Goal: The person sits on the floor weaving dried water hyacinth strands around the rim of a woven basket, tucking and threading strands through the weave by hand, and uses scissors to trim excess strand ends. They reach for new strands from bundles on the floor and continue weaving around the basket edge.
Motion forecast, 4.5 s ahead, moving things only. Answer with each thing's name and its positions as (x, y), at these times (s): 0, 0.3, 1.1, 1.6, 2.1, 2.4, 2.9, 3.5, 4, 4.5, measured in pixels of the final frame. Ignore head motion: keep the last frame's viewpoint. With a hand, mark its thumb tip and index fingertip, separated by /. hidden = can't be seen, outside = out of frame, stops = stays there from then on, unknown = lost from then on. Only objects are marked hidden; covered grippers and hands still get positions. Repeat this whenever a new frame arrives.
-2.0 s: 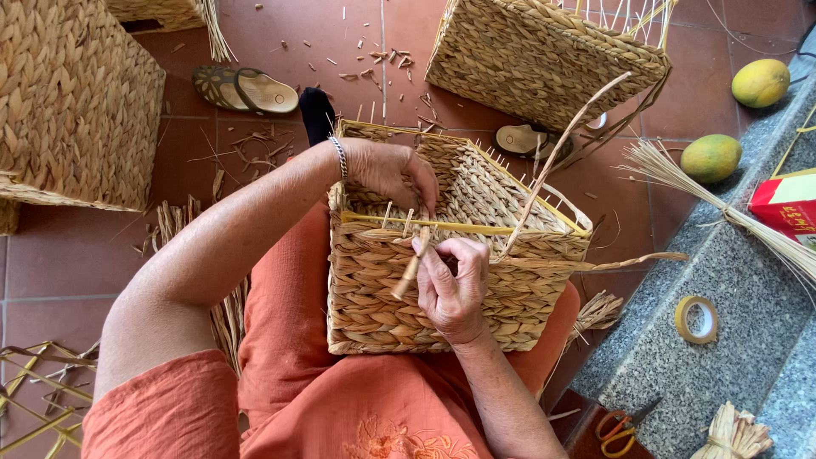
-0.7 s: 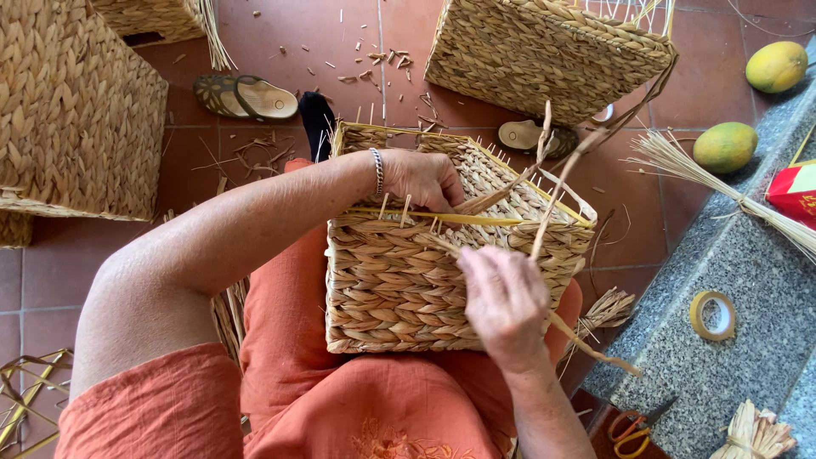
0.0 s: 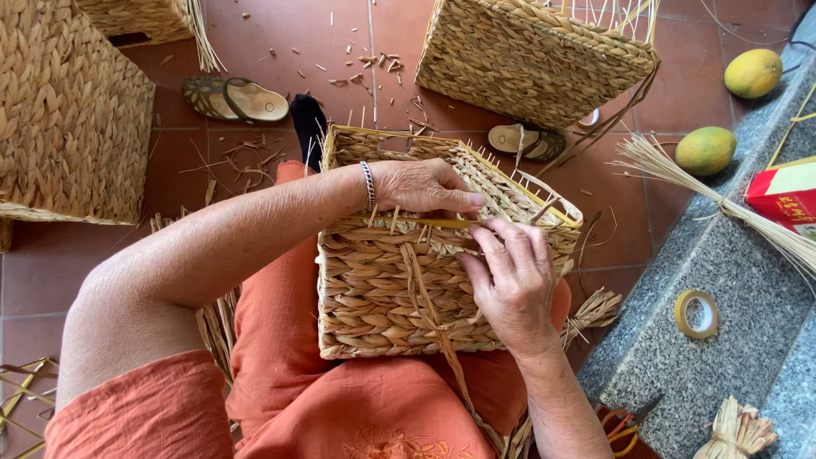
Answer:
tan water hyacinth strand: (440, 331) (440, 331) (440, 331) (419, 318) (321, 231) (306, 312) (325, 348) stops
tan water hyacinth strand: hidden hidden (496, 293) (517, 251) (526, 236) (600, 287) (604, 225) (596, 261) (507, 240) (401, 177)
left hand: (478, 206)/(462, 221) (483, 160)/(488, 166) (423, 234)/(427, 197) (427, 257)/(436, 237) (387, 220)/(408, 236) (386, 235)/(393, 251) (323, 205)/(349, 169) (448, 210)/(470, 199) (441, 173)/(434, 155) (392, 153)/(380, 126)
right hand: (468, 254)/(477, 230) (466, 244)/(467, 234) (478, 233)/(506, 243) (454, 345)/(428, 342) (441, 260)/(448, 252) (463, 225)/(485, 224) (449, 213)/(486, 218) (456, 221)/(475, 193) (426, 253)/(437, 219) (421, 256)/(433, 217)

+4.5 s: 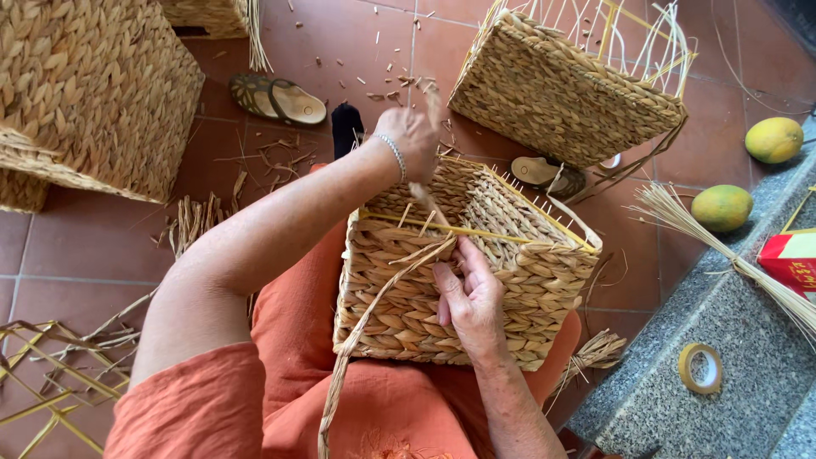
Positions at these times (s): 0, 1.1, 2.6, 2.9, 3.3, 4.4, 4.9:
woven basket with yellow wire rim: (462, 261) (452, 243) (410, 234) (412, 230) (416, 233) (453, 267) (456, 262)
tan water hyacinth strand: (427, 191) (295, 130) (239, 148) (238, 147) (260, 159) (340, 204) (349, 219)
left hand: (423, 167)/(415, 141) (387, 210)/(385, 214) (358, 226)/(365, 212) (366, 225)/(380, 218) (366, 244)/(373, 235) (369, 258)/(379, 239) (433, 272)/(426, 254)
right hand: (441, 268)/(456, 232) (430, 264)/(443, 227) (422, 233)/(436, 205) (421, 237)/(436, 209) (420, 246)/(435, 218) (419, 276)/(429, 236) (422, 279)/(427, 249)

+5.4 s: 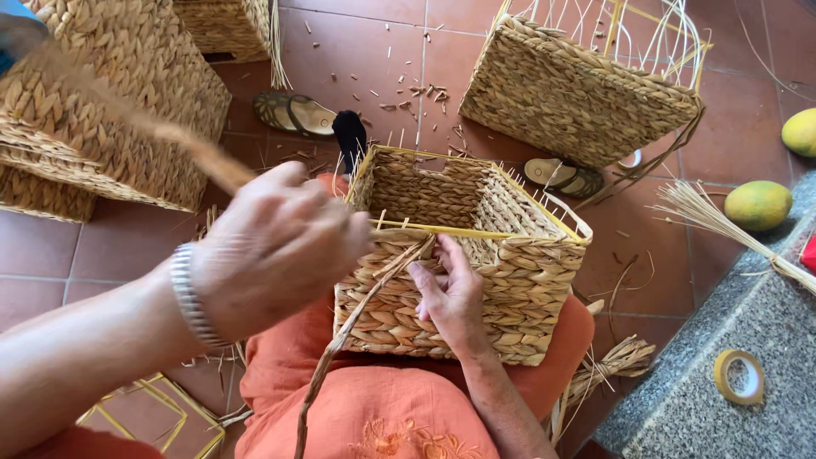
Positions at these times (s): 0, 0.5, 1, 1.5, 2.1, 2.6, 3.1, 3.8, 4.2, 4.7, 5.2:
woven basket with yellow wire rim: (459, 258) (458, 253) (458, 254) (457, 243) (451, 241) (452, 249) (454, 247) (459, 257) (435, 224) (426, 208) (425, 208)
long pale water hyacinth strand: hidden hidden hidden hidden (109, 223) (167, 271) (238, 281) (259, 270) (257, 271) (302, 261) (267, 270)
tan water hyacinth strand: (338, 342) (374, 366) (525, 271) (490, 262) (495, 306) (469, 351) (438, 349) (436, 346) hidden hidden hidden
tan water hyacinth strand: (204, 153) (299, 261) (320, 251) (279, 256) (279, 256) (343, 246) (243, 249) (244, 249) (267, 232) (286, 230) (279, 236)
left hand: (353, 253)/(338, 250) (301, 272)/(295, 269) (274, 250)/(278, 252) (271, 279)/(264, 272) (131, 257)/(151, 246) (305, 263)/(317, 239) (362, 282)/(354, 267) (392, 259)/(395, 239) (421, 242)/(417, 233) (437, 225)/(436, 213) (407, 237)/(404, 220)
right hand: (416, 270)/(435, 236) (434, 239)/(445, 232) (494, 226)/(494, 231) (511, 233)/(517, 230) (479, 250)/(492, 228) (435, 257)/(448, 242) (428, 261)/(427, 250) (427, 261)/(422, 245) (442, 242)/(435, 223) (459, 196)/(440, 182) (486, 190)/(486, 185)

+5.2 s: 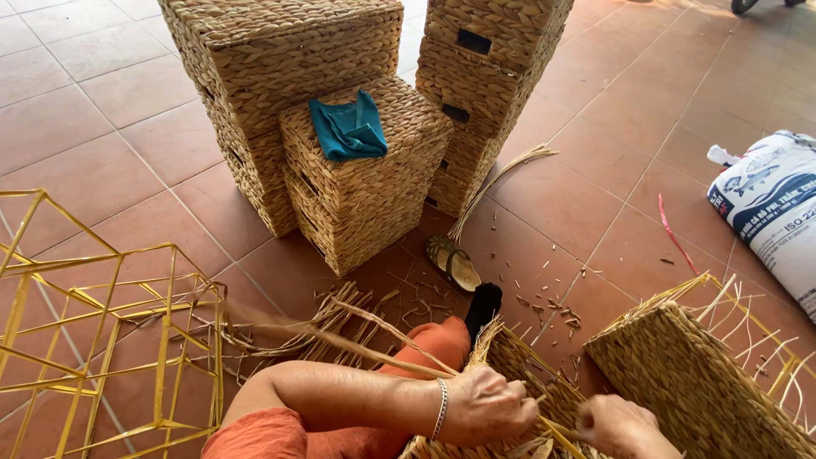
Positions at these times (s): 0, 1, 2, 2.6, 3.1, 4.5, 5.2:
woven basket with yellow wire rim: (523, 405) outside outside outside outside outside outside
long pale water hyacinth strand: (376, 356) outside outside outside (448, 375) (473, 410) (436, 361)
tan water hyacinth strand: hidden hidden outside outside (412, 422) hidden hidden
left hand: (500, 418)/(506, 402) (502, 425)/(515, 411) (489, 426)/(519, 399) outside (503, 424)/(529, 390) (439, 414)/(445, 405) (435, 415)/(448, 395)
right hand: (587, 434)/(589, 429) (562, 431)/(544, 429) outside outside (534, 425)/(544, 416) (523, 412)/(530, 425) (523, 404)/(524, 402)

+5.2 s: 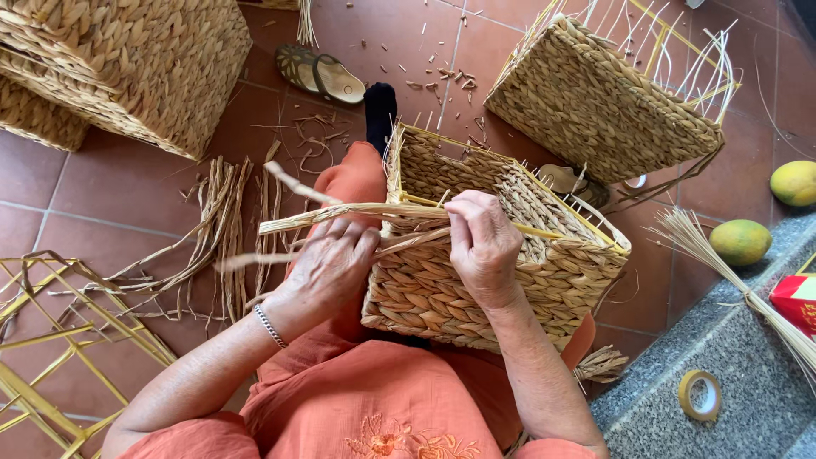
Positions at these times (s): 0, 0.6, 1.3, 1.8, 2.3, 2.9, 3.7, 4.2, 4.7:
long pale water hyacinth strand: (351, 212) (404, 211) (340, 232) (423, 227) (402, 230) (390, 234) (368, 234) (376, 203) (416, 208)
left hand: (375, 257)/(380, 234) (356, 205)/(370, 191) (432, 230)/(430, 221) (406, 221)/(436, 189) (395, 252)/(384, 234) (377, 250)/(369, 231) (328, 254)/(340, 224) (368, 207)/(369, 186) (395, 246)/(408, 227)
right hand: (452, 205)/(452, 205) (441, 218)/(444, 209) (454, 217)/(459, 215) (442, 222)/(443, 209) (437, 208)/(446, 213) (438, 208)/(428, 204) (450, 234)/(443, 211) (410, 230)/(413, 219) (419, 256)/(429, 248)

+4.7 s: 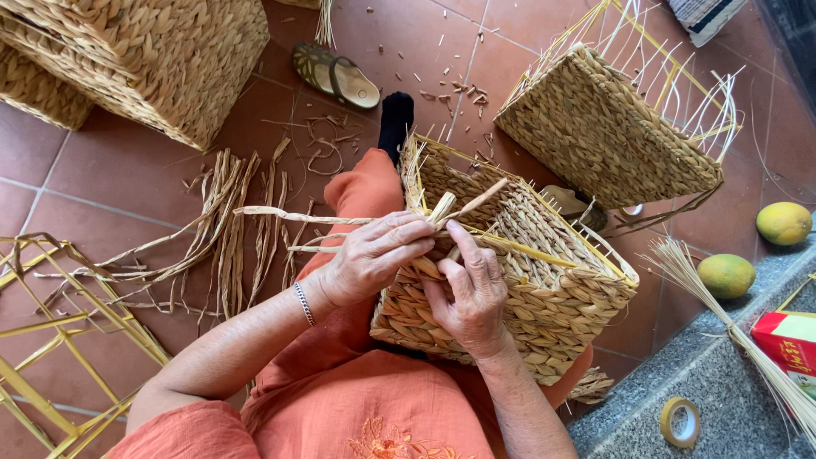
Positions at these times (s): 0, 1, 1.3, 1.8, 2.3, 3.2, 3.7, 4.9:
long pale water hyacinth strand: (433, 223) (423, 244) (421, 245) (417, 252) (418, 254) (420, 255) (441, 243) (358, 196)
left hand: (409, 259)/(425, 242) (419, 224)/(424, 222) (418, 232)/(424, 229) (420, 218)/(421, 234) (424, 230)/(424, 248) (424, 224)/(436, 244) (421, 221)/(430, 223) (224, 242)/(234, 233)
right hand: (432, 270)/(444, 264) (432, 268)/(438, 268) (423, 270)/(436, 272) (420, 270)/(433, 263) (424, 284)/(437, 281) (423, 279)/(437, 271) (449, 258)/(466, 258) (600, 322)/(617, 318)

